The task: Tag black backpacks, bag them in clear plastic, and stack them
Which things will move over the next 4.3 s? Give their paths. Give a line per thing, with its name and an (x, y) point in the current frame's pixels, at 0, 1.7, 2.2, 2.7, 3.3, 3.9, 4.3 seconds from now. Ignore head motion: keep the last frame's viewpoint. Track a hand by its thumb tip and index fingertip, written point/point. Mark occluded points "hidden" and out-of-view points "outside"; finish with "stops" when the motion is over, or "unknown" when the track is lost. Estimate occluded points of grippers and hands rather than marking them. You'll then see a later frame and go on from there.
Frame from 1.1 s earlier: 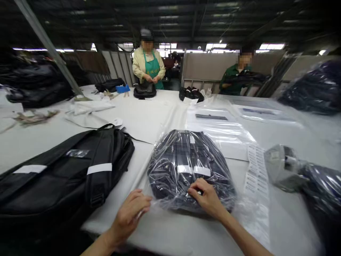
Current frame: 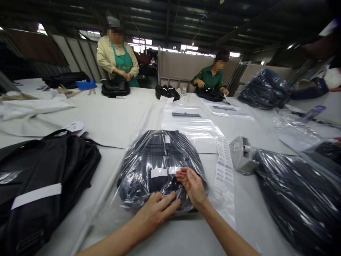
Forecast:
piece of clear tape: hidden hidden (256, 165) (247, 179) (219, 179) (176, 179) hidden
right hand: (189, 171)/(181, 171) (253, 151)/(253, 153) (255, 165)/(256, 171) (248, 175)/(249, 179) (190, 195)/(188, 202) (175, 172)/(176, 178) (170, 191)/(169, 187)

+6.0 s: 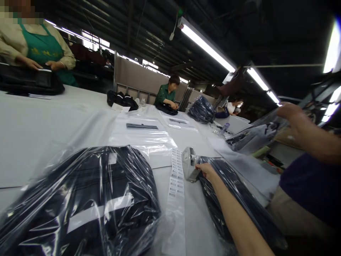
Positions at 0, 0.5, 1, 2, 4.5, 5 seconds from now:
black backpack in clear plastic bag: hidden hidden (97, 217) (100, 223) outside outside
right hand: (196, 163)/(197, 166) (199, 172)/(199, 177) unknown

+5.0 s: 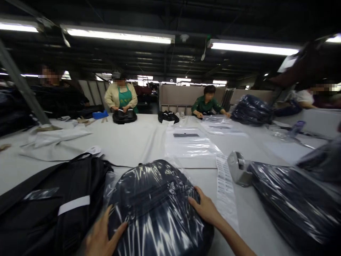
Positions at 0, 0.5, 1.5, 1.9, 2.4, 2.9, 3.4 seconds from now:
black backpack in clear plastic bag: (159, 210) (156, 187) (156, 187) (156, 187) (156, 187) (156, 187) (149, 206)
sheet of barcode stickers: (225, 186) (225, 186) (226, 176) (225, 176) (227, 178) (222, 178) (213, 178)
small white barcode sticker: hidden hidden (230, 186) (228, 183) (228, 179) (228, 175) (156, 178)
right hand: (191, 198)/(194, 187) (233, 192)/(236, 198) (233, 189)/(231, 184) (235, 187)/(232, 187) unknown

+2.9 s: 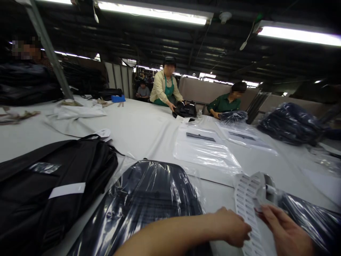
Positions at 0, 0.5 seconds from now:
sheet of barcode stickers: (249, 210) (240, 213)
small white barcode sticker: (258, 208) (160, 182)
left hand: (248, 245)/(248, 236) (158, 241)/(163, 203)
right hand: (264, 211)/(261, 208) (162, 180)/(164, 185)

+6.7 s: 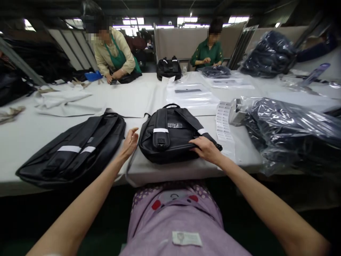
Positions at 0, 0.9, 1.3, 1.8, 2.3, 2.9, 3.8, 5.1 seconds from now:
black backpack with white strap bands: (173, 135) (169, 130) (171, 133) (163, 131) (166, 131) (165, 131) (170, 129) (169, 132)
left hand: (139, 129)/(139, 130) (157, 151)/(155, 153) (168, 166)/(170, 161) (154, 154)/(142, 143) (150, 158)/(150, 159) (151, 149)/(153, 143) (156, 148)/(162, 137) (144, 153)/(162, 143)
right hand: (190, 151)/(187, 146) (170, 141)/(172, 140) (171, 149)/(170, 149) (162, 143)/(164, 144) (164, 147)/(167, 146) (179, 148)/(173, 143) (177, 161)/(169, 156) (205, 129)/(205, 132)

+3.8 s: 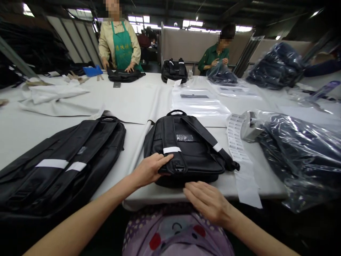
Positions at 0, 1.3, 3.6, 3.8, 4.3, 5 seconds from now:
black backpack with white strap bands: (184, 149) (180, 149) (182, 120) (177, 120) (177, 116) (175, 115)
paper hang tag: hidden hidden (174, 110) (174, 109) (186, 107) (199, 99)
left hand: (165, 171)/(172, 157) (149, 175)/(172, 165) (170, 112)/(168, 115) (178, 112)/(176, 114) (182, 105)/(183, 108) (178, 103)/(181, 103)
right hand: (192, 192)/(182, 185) (221, 148)/(220, 150) (185, 110)/(175, 108) (180, 116)/(174, 114) (186, 106)/(186, 106) (193, 96)/(193, 97)

